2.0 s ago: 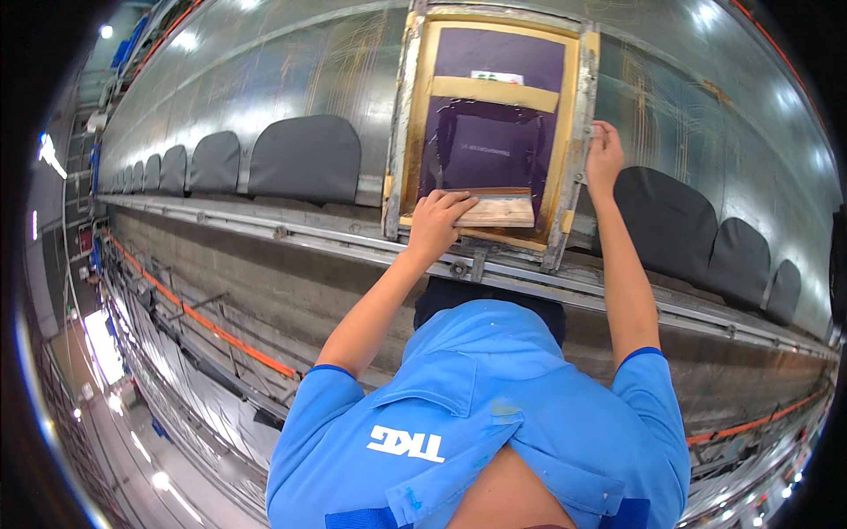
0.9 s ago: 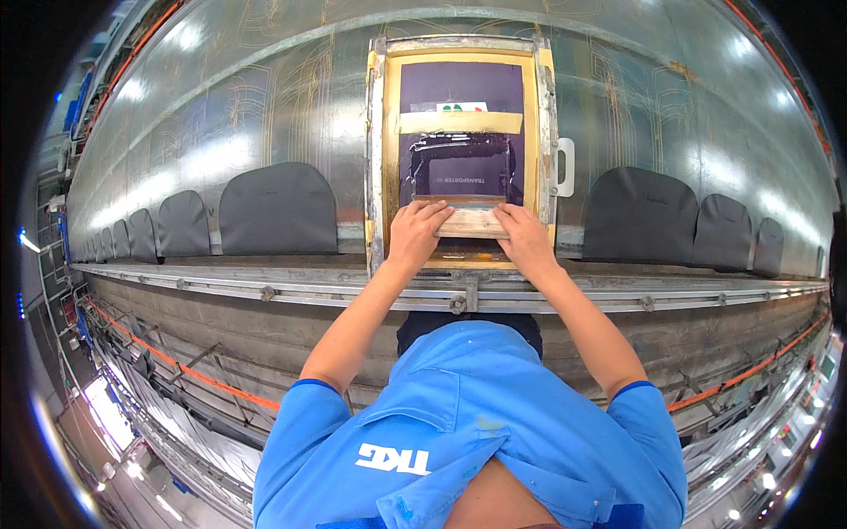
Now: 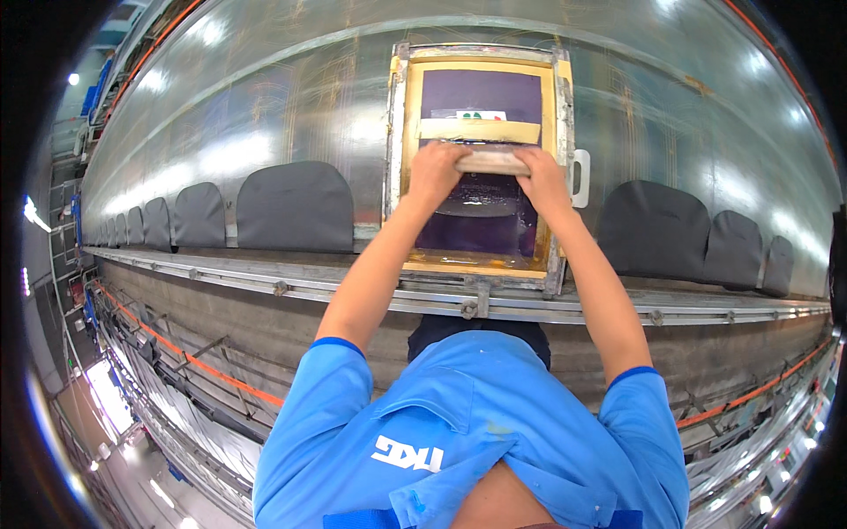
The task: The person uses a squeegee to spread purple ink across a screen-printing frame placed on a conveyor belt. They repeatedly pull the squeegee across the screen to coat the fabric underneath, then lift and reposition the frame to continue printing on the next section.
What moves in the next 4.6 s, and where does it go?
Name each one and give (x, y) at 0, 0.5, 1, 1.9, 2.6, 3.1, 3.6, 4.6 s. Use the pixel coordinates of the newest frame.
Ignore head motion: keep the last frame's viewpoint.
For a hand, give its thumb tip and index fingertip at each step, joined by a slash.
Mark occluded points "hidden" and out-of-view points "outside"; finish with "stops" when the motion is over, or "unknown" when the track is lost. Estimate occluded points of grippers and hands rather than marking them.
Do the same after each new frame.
wooden squeegee: (487, 161) (492, 230) (485, 241) (319, 232) (308, 159) (314, 167) (314, 190) (315, 223)
screen-printing frame with purple mesh: (479, 159) (480, 166) (474, 156) (321, 160) (303, 161) (303, 161) (303, 161) (312, 160)
left hand: (455, 169)/(468, 157) (474, 234)/(482, 225) (458, 255)/(469, 232) (305, 246)/(307, 227) (291, 175)/(298, 159) (295, 182)/(301, 165) (295, 199)/(302, 183) (300, 237)/(303, 219)
right hand: (520, 181)/(517, 157) (585, 174)/(590, 162) (586, 129)/(585, 126) (410, 125)/(418, 121) (327, 174)/(325, 150) (338, 178)/(332, 158) (338, 199)/(335, 179) (404, 114)/(411, 109)

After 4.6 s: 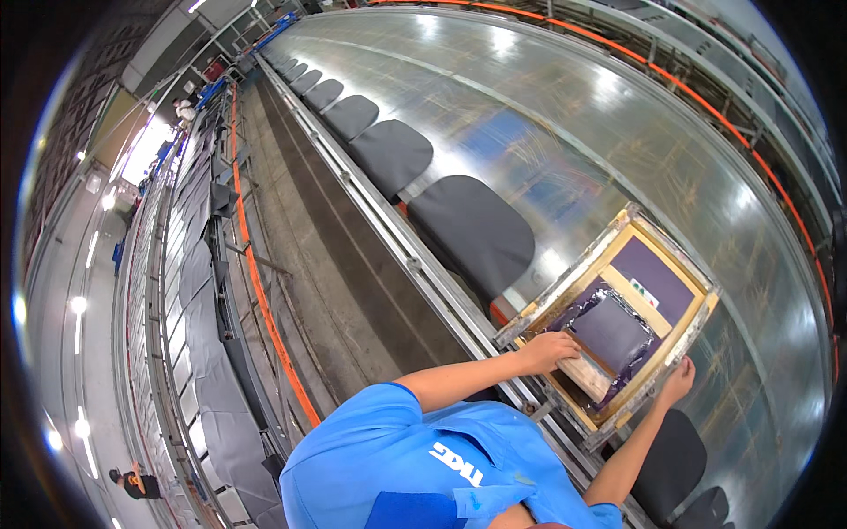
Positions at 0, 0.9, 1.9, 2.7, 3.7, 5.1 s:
wooden squeegee: (582, 369) (477, 253) (488, 241) (527, 211) (474, 249) (510, 222)
screen-printing frame with purple mesh: (619, 323) (521, 213) (516, 202) (516, 202) (510, 207) (519, 212)
left hand: (554, 361)/(576, 355) (453, 250)/(471, 243) (469, 228)/(486, 224) (506, 203)/(517, 200) (450, 247)/(467, 239) (490, 212)/(504, 211)
right hand: (683, 359)/(684, 356) (598, 264)/(602, 263) (503, 267)/(511, 248) (537, 238)/(545, 225) (589, 251)/(589, 254) (515, 246)/(527, 232)

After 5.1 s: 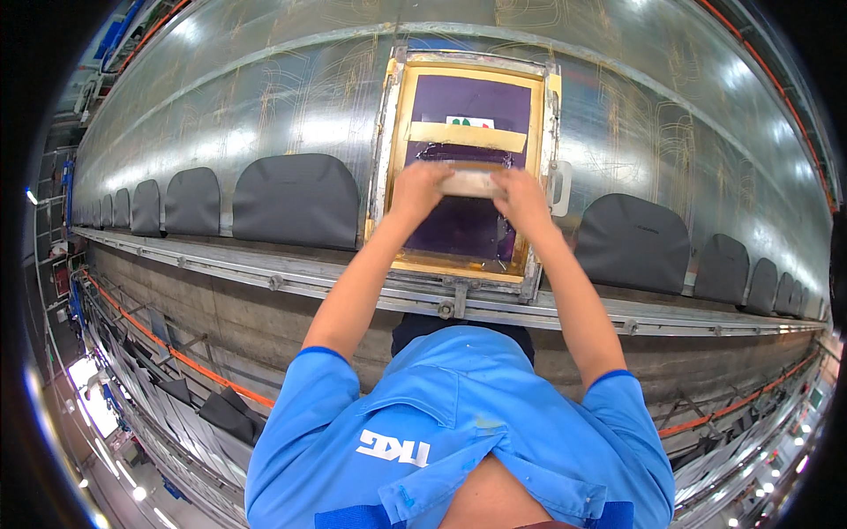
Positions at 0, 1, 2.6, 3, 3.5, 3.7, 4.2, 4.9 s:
wooden squeegee: (468, 181) (471, 160) (304, 235) (317, 186) (312, 216) (317, 163) (316, 180) (317, 217)
screen-printing frame with purple mesh: (467, 164) (467, 164) (318, 156) stops
left hand: (438, 187)/(452, 174) (435, 171)/(450, 154) (286, 248)/(292, 228) (293, 197)/(302, 181) (293, 218)/(301, 202) (296, 177)/(303, 160) (294, 189)/(301, 173) (296, 224)/(303, 211)
right hand: (496, 203)/(495, 179) (504, 183)/(500, 160) (412, 134)/(415, 132) (370, 143)/(384, 127) (340, 232)/(335, 207) (342, 177)/(339, 157) (342, 193)/(336, 171) (402, 143)/(416, 133)

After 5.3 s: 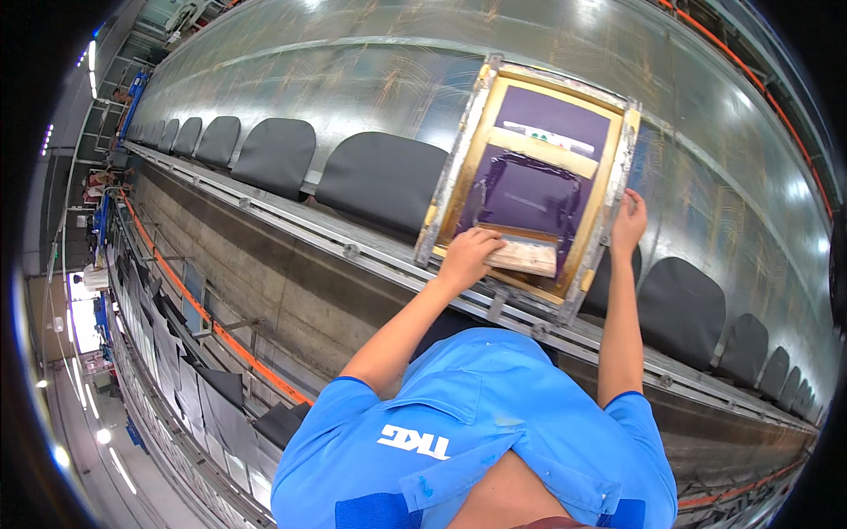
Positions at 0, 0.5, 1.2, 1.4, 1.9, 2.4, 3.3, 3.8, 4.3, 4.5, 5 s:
wooden squeegee: (516, 253) (419, 217) (438, 147) (430, 182) (438, 164) (444, 147) (392, 203) (299, 175) (286, 190) (290, 180) (303, 155)
screen-printing frame with purple mesh: (535, 183) (437, 151) (434, 146) (434, 146) (434, 146) (434, 146) (414, 139) (313, 119) (319, 123) stops
left hand: (485, 259)/(502, 242) (391, 228)/(406, 208) (411, 154)/(425, 143) (404, 184)/(418, 172) (410, 165)/(423, 154) (415, 153)/(429, 140) (366, 212)/(378, 194) (278, 187)/(287, 169) (266, 198)/(277, 181) (272, 183)/(282, 170) (288, 158)/(297, 146)
right hand: (625, 193)/(627, 190) (528, 159)/(532, 155) (461, 162)/(469, 142) (456, 205)/(456, 182) (460, 185)/(463, 164) (464, 170)/(467, 150) (518, 136)/(522, 136) (377, 110)/(386, 111) (383, 115)/(390, 113) (382, 117)/(394, 113) (319, 172)/(321, 149)

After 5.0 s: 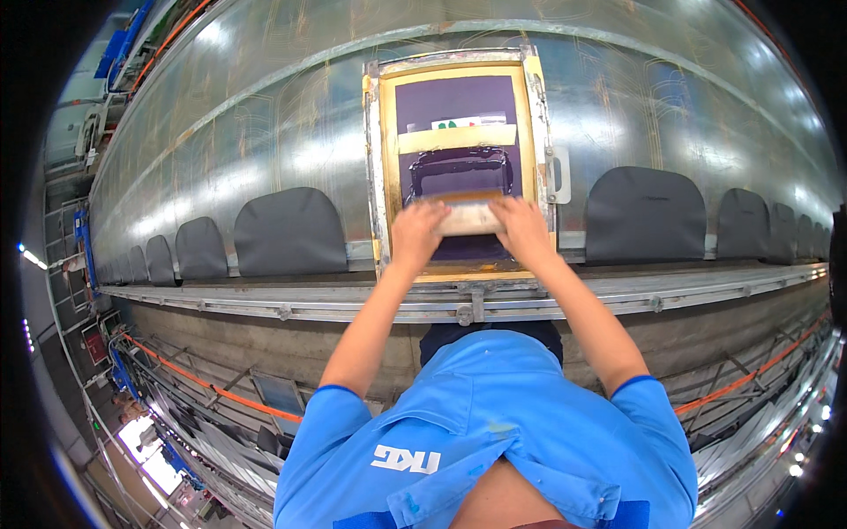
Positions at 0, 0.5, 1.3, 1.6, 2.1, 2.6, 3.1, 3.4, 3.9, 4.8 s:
wooden squeegee: (464, 216) (466, 186) (466, 232) (473, 249) (389, 221) (397, 194) (472, 164) (456, 191) (466, 268) (305, 259)
screen-printing frame with purple mesh: (459, 163) (459, 163) (459, 163) (459, 163) (460, 169) (459, 164) (456, 161) (456, 160) (459, 174) (303, 190)
left hand: (435, 225)/(448, 207) (434, 199)/(448, 181) (439, 238)/(450, 222) (442, 268)/(459, 241) (396, 244)/(385, 237) (409, 216)/(395, 217) (453, 193)/(458, 165) (427, 208)/(452, 182) (440, 282)/(458, 257) (290, 273)/(295, 253)
right hand: (502, 230)/(493, 202) (502, 203)/(495, 177) (501, 247)/(496, 222) (505, 260)/(495, 236) (545, 141)/(550, 132) (555, 145)/(554, 138) (557, 146)/(555, 138) (557, 145)/(556, 137) (565, 140)/(564, 135) (383, 152)/(383, 147)

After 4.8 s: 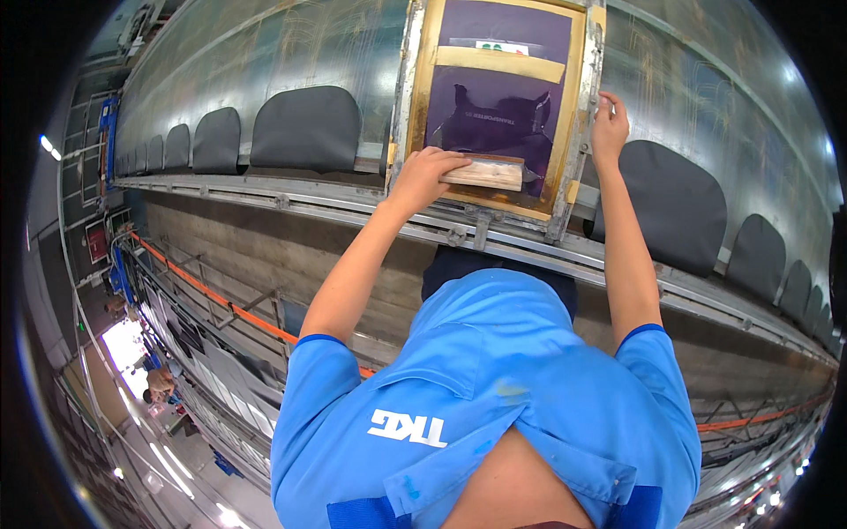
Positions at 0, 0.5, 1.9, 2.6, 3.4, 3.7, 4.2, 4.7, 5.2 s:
wooden squeegee: (478, 172) (461, 198) (486, 142) (487, 157) (373, 151) (335, 150) (350, 176) (364, 117) (368, 96)
screen-printing frame with purple mesh: (496, 95) (483, 101) (488, 92) (487, 98) (380, 83) (344, 85) (370, 93) (361, 84) (361, 84)
left hand: (447, 183)/(468, 161) (430, 205)/(452, 185) (454, 142)/(471, 130) (464, 163)/(479, 150) (374, 168)/(381, 146) (317, 164)/(324, 144) (329, 179)/(338, 161) (339, 122)/(351, 108) (342, 106)/(354, 92)
right hand: (603, 100)/(599, 95) (587, 101)/(588, 96) (525, 161)/(518, 134) (579, 121)/(599, 104) (522, 54)/(525, 49) (450, 58)/(452, 56) (476, 78)/(487, 76) (390, 136)/(388, 110) (394, 115)/(391, 90)

